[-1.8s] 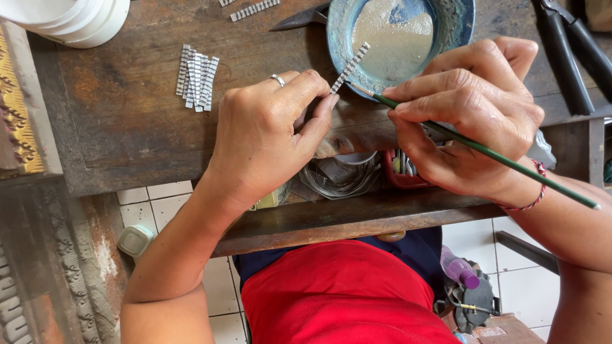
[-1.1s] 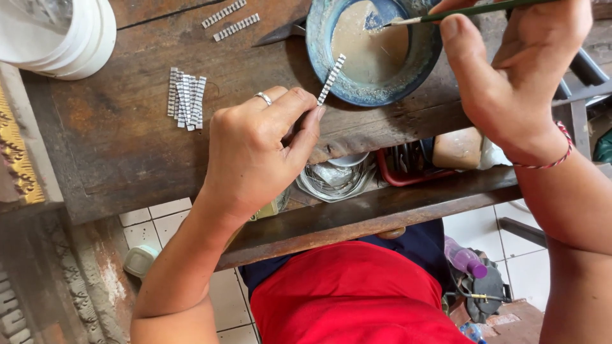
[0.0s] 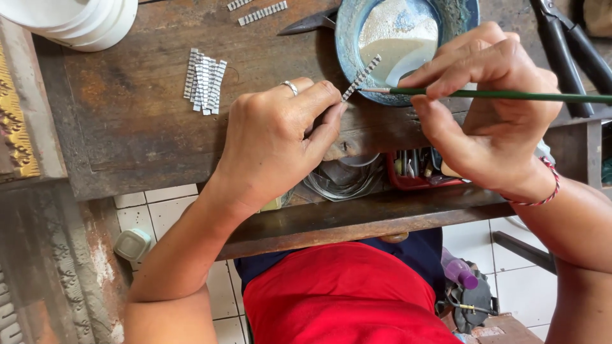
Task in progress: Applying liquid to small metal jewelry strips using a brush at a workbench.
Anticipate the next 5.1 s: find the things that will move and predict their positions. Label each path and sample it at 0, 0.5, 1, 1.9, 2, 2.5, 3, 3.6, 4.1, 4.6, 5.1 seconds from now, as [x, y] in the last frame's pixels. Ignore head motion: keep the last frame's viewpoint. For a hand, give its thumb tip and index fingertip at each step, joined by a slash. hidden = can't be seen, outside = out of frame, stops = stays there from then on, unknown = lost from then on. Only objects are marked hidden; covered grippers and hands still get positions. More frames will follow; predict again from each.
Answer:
green paintbrush: [490, 95] [490, 95] [490, 99] [488, 103] [487, 101] [488, 100] [487, 101] [495, 102] [537, 55] [540, 14] [536, 17]
right hand: [420, 86]/[439, 92] [414, 85]/[434, 94] [414, 88]/[433, 97] [415, 90]/[435, 98] [419, 90]/[437, 94] [418, 87]/[436, 94] [420, 86]/[438, 96] [425, 87]/[443, 95] [469, 52]/[508, 43] [481, 13]/[487, 20] [487, 10]/[483, 22]

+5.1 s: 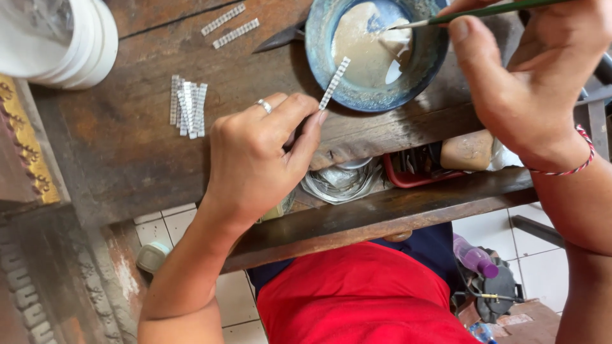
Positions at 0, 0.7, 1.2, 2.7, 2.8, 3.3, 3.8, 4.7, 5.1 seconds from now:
green paintbrush: [507, 8] [463, 118] [456, 125] [507, 10] [507, 11] [498, 36] [458, 124] [453, 128] [453, 128]
right hand: [456, 6]/[455, 17] [388, 98]/[401, 112] [381, 102]/[391, 114] [448, 18]/[460, 18] [447, 19]/[464, 16] [453, 42]/[482, 24] [384, 103]/[394, 112] [384, 105]/[391, 117] [387, 104]/[391, 116]

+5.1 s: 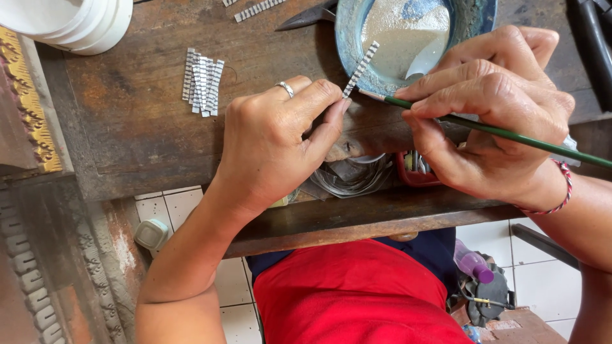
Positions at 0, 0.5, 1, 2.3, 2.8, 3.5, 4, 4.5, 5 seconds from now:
green paintbrush: [488, 129] [487, 129] [562, 46] [548, 3] [493, 97] [490, 99] [487, 101] [489, 101] outside
right hand: [417, 97]/[420, 111] [414, 99]/[420, 112] [498, 42]/[562, 17] [507, 13]/[496, 15] [425, 84]/[441, 94] [419, 85]/[435, 96] [417, 85]/[433, 97] [421, 85]/[432, 97] outside

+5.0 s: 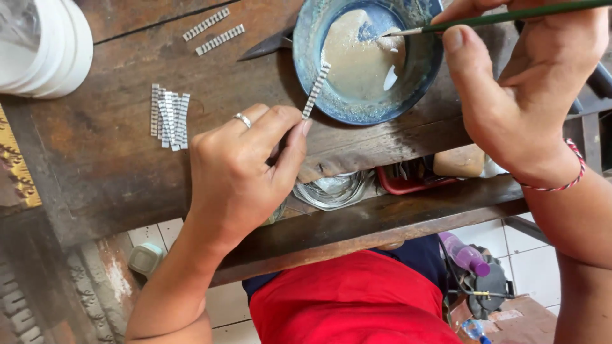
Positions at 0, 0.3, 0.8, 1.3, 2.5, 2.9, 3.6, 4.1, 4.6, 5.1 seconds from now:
green paintbrush: [509, 15] [501, 20] [477, 46] [448, 130] [446, 133] [517, 49] [506, 16] [503, 13] [497, 14] [446, 165]
right hand: [453, 20]/[471, 9] [443, 24]/[470, 15] [437, 54]/[457, 41] [378, 115]/[395, 123] [373, 111]/[387, 124] [449, 53]/[509, 22] [439, 22]/[475, 8] [447, 18]/[478, 10] [447, 19]/[448, 21] [374, 134]/[389, 141]

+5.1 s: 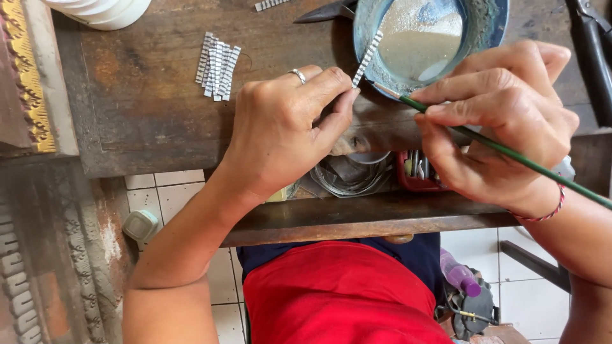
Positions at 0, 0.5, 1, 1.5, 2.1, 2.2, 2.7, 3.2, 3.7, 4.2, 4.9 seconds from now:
green paintbrush: [492, 144] [480, 161] [477, 158] [477, 159] [480, 160] [481, 160] [481, 161] [489, 159] [567, 10] stops
right hand: [423, 107]/[438, 116] [417, 120]/[413, 122] [417, 114]/[411, 122] [418, 120]/[411, 122] [420, 129]/[412, 121] [420, 130]/[411, 122] [417, 124]/[413, 121] [420, 115]/[418, 119] [503, 18]/[526, 12] [513, 12]/[502, 20] [513, 8]/[499, 16]

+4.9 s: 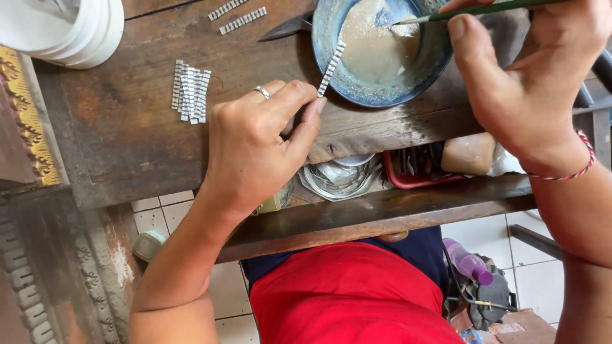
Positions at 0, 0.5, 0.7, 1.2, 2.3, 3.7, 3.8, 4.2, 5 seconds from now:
green paintbrush: [516, 4] [517, 32] [467, 109] [455, 118] [450, 119] [454, 121] [455, 121] [458, 116] [453, 116]
right hand: [462, 5]/[451, 14] [458, 30]/[484, 26] [406, 94]/[419, 100] [387, 95]/[393, 110] [383, 93]/[387, 108] [386, 95]/[391, 110] [385, 96]/[391, 110] [388, 93]/[395, 108] [388, 89]/[394, 107]

